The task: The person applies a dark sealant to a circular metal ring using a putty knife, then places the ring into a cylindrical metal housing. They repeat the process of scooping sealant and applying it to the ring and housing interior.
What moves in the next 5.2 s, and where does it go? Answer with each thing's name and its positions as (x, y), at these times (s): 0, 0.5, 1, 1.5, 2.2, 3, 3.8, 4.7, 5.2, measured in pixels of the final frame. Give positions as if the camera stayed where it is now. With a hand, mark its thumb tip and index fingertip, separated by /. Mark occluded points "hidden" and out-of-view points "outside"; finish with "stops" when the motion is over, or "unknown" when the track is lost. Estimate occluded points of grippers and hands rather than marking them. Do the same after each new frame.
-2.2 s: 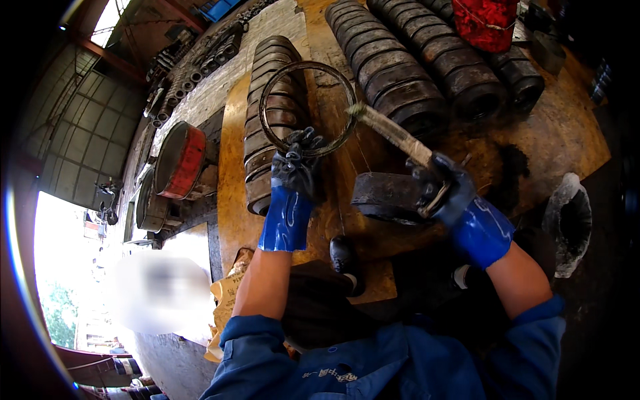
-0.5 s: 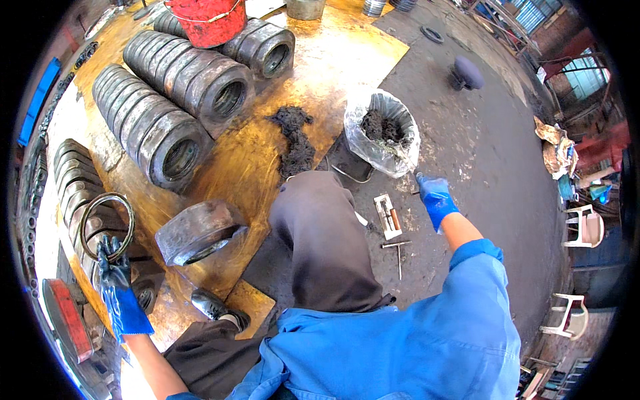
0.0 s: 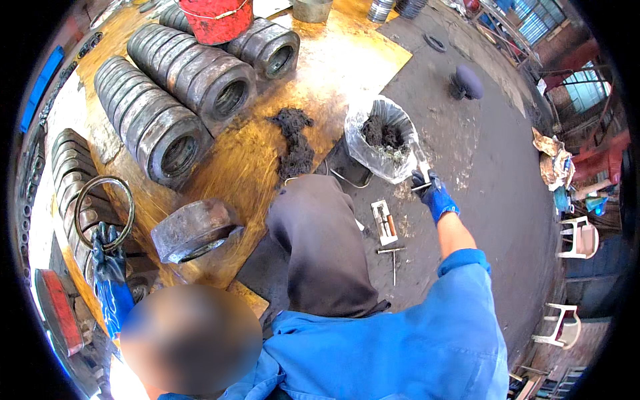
thin metal ring: (104, 213) (101, 212) (98, 198) (125, 222) (128, 219) (127, 196) (124, 194) (126, 229) (106, 224)
flat metal scraper with crossbar handle: (423, 168) (432, 156) (180, 116) (138, 194) (146, 187) (148, 174) (138, 194) (149, 194) (161, 185)
left hand: (96, 244)/(97, 229) (95, 248)/(96, 231) (99, 231)/(100, 220) (130, 247)/(130, 235) (140, 244)/(140, 234) (138, 243)/(135, 227) (107, 216)/(113, 218) (117, 249)/(120, 248) (101, 250)/(107, 247)
right hand: (430, 173)/(422, 172) (441, 170)/(431, 164) (204, 101)/(185, 118) (154, 177)/(157, 189) (172, 159)/(168, 179) (163, 162)/(155, 176) (150, 192)/(148, 199) (183, 192)/(164, 184) (182, 189)/(186, 187)

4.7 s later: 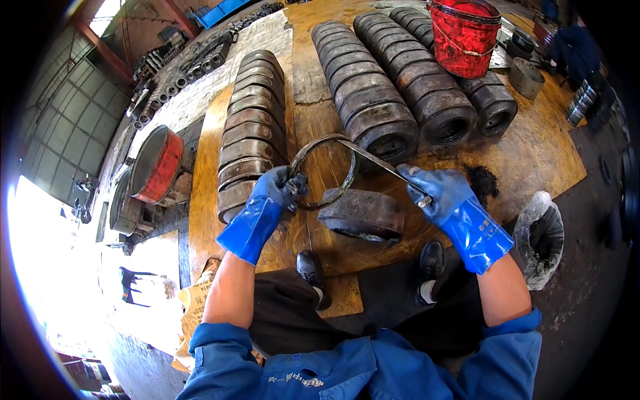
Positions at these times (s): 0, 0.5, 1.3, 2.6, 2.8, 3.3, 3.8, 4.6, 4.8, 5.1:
thin metal ring: (323, 172) (310, 155) (287, 120) (313, 160) (312, 148) (299, 124) (279, 110) (241, 92) (241, 93) (246, 98)
flat metal scraper with crossbar handle: (385, 167) (388, 165) (364, 179) (373, 152) (390, 151) (373, 178) (358, 177) (344, 153) (346, 149) (354, 147)
left hand: (302, 180)/(303, 181) (289, 170)/(293, 171) (271, 157)/(279, 152) (297, 179)/(298, 181) (298, 174)/(299, 177) (285, 162)/(289, 159) (272, 156)/(278, 148) (256, 139)/(259, 126) (255, 141)/(259, 125) (259, 148)/(259, 136)
right hand: (417, 189)/(405, 171) (408, 184)/(406, 183) (389, 179)/(376, 184) (410, 185)/(395, 161) (408, 169)/(402, 156) (395, 188)/(385, 189) (386, 183)/(372, 185) (376, 174)/(358, 175) (381, 170)/(366, 171) (391, 166)/(376, 169)

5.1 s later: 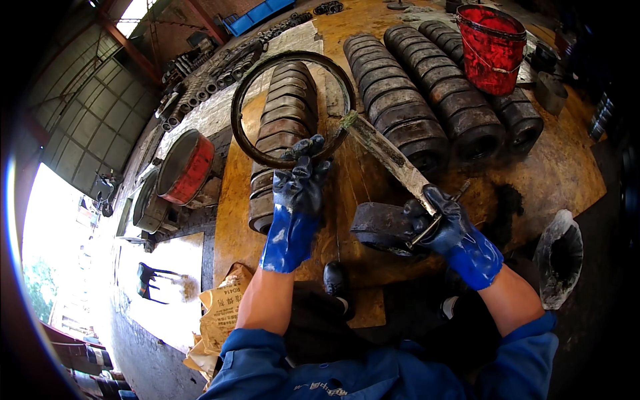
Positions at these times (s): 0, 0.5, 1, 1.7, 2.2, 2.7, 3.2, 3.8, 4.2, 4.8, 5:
thin metal ring: (293, 109) (335, 129) (375, 165) (370, 150) (379, 167) (375, 164) (381, 155) (394, 174) (372, 160) (327, 157) (328, 158)
flat metal scraper with crossbar handle: (396, 163) (423, 149) (426, 173) (448, 162) (442, 164) (447, 163) (453, 149) (431, 143) (498, 118) (584, 265) (565, 285)
left hand: (304, 159)/(305, 147) (325, 176)/(333, 167) (350, 200)/(356, 191) (346, 188)/(351, 177) (353, 192)/(357, 184) (343, 191)/(351, 181) (356, 182)/(361, 175) (371, 195)/(377, 187) (353, 182)/(358, 174) (299, 182)/(309, 169) (301, 179)/(310, 166)
right hand: (430, 183)/(416, 186) (457, 175)/(441, 174) (462, 192)/(449, 191) (476, 184)/(462, 179) (468, 182)/(450, 180) (477, 182)/(458, 178) (479, 173)/(459, 166) (464, 171)/(440, 170) (523, 153)/(505, 144) (585, 272)/(580, 271) (560, 297)/(559, 296)

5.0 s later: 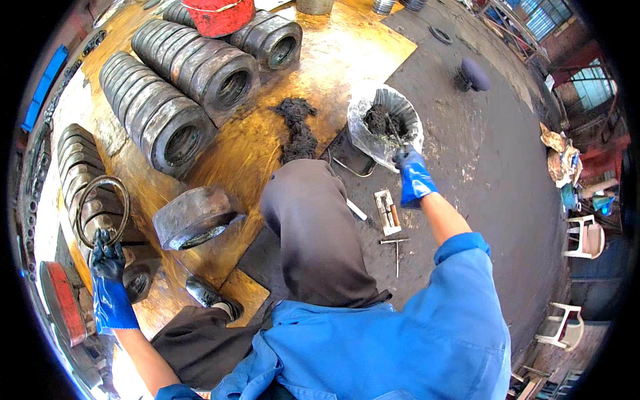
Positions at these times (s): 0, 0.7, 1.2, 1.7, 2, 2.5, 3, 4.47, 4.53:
thin metal ring: (103, 212) (105, 210) (107, 209) (80, 206) (77, 201) (95, 218) (106, 217) (111, 223) (112, 221)
flat metal scraper with crossbar handle: (396, 138) (382, 158) (390, 156) (385, 147) (226, 23) (136, 165) (144, 162) (125, 167) (127, 165)
left hand: (99, 249)/(97, 231) (98, 248)/(99, 229) (102, 250)/(104, 233) (89, 242)/(87, 229) (85, 239)/(86, 225) (96, 250)/(97, 238) (105, 246)/(105, 234) (95, 251)/(101, 239) (95, 252)/(102, 239)
right hand: (399, 151)/(398, 150) (391, 177)/(388, 169) (401, 169)/(392, 164) (388, 153)/(391, 139) (273, 35)/(250, 46) (157, 160)/(161, 156) (162, 161)/(162, 156) (149, 160)/(147, 156) (150, 153)/(151, 154)

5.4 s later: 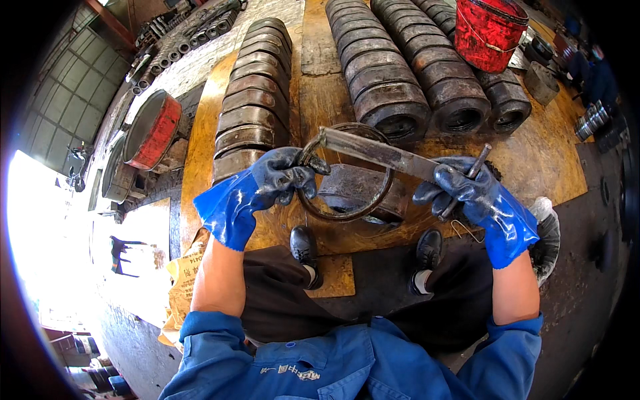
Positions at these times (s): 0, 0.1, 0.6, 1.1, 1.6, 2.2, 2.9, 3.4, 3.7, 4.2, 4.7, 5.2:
thin metal ring: (346, 172) (348, 174) (353, 170) (337, 149) (327, 141) (326, 133) (313, 86) (264, 75) (250, 70) (254, 70) (311, 103) (337, 133)
flat metal scraper with crossbar handle: (396, 159) (394, 162) (386, 159) (419, 137) (421, 140) (402, 135) (380, 140) (374, 142) (369, 143) (365, 144) (403, 115) (395, 140)
left hand: (312, 173)/(320, 171) (312, 174)/(321, 172) (312, 172)/(321, 167) (290, 157)/(304, 150) (285, 153)/(298, 147) (301, 149)/(308, 141) (292, 129)/(295, 118) (249, 126)/(249, 112) (241, 126)/(240, 111) (245, 125)/(244, 112) (286, 147)/(289, 136) (305, 163)/(318, 150)
right hand: (439, 169)/(424, 170) (437, 172)/(421, 173) (438, 166)/(420, 172) (465, 150)/(449, 157) (463, 155)/(451, 158) (432, 169)/(430, 154) (408, 162)/(390, 162) (419, 159)/(392, 164) (414, 157)/(386, 163) (410, 158)/(383, 165) (446, 139)/(416, 143) (442, 158)/(424, 168)

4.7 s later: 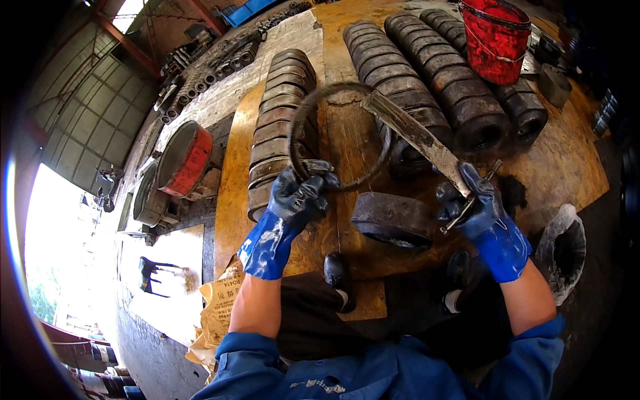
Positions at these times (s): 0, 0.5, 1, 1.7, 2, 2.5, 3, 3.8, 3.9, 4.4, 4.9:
thin metal ring: (341, 137) (366, 164) (371, 160) (397, 155) (459, 93) outside hidden hidden hidden hidden hidden
flat metal scraper with crossbar handle: (425, 143) (419, 168) (446, 158) (446, 149) (499, 110) outside (537, 47) (434, 188) (434, 186) (449, 172) (461, 181)
left hand: (321, 179)/(323, 168) (339, 193)/(350, 181) (365, 183)/(369, 173) (361, 179)/(361, 156) (335, 168)/(336, 159) (346, 165)/(342, 153) (338, 168)/(336, 158) (305, 164)/(304, 155) (305, 162)/(303, 154) (328, 173)/(323, 161) (346, 183)/(343, 170)
right hand: (465, 161)/(439, 168) (462, 180)/(447, 191) (485, 174)/(471, 183) (474, 162)/(461, 167) (517, 107)/(497, 111) outside (552, 56)/(541, 56) (466, 198)/(452, 203) (467, 196)/(452, 203) (479, 186)/(462, 187) (486, 195)/(469, 190)

